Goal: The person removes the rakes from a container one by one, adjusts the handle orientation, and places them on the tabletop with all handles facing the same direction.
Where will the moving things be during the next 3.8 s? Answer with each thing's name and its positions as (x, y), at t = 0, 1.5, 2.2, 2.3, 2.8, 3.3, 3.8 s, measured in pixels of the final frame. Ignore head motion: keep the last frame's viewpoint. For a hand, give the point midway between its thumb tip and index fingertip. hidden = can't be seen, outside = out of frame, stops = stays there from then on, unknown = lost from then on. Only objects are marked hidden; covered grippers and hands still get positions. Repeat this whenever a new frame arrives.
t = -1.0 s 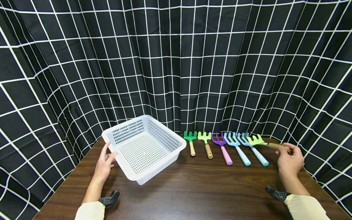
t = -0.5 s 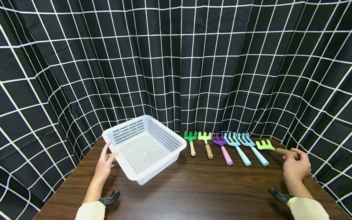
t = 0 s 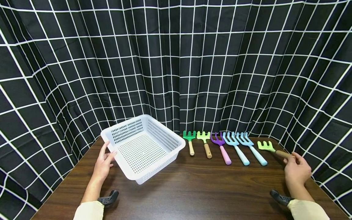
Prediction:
right hand: (297, 155) (288, 161) (288, 162) (288, 163) (289, 164) (290, 166) (291, 170)

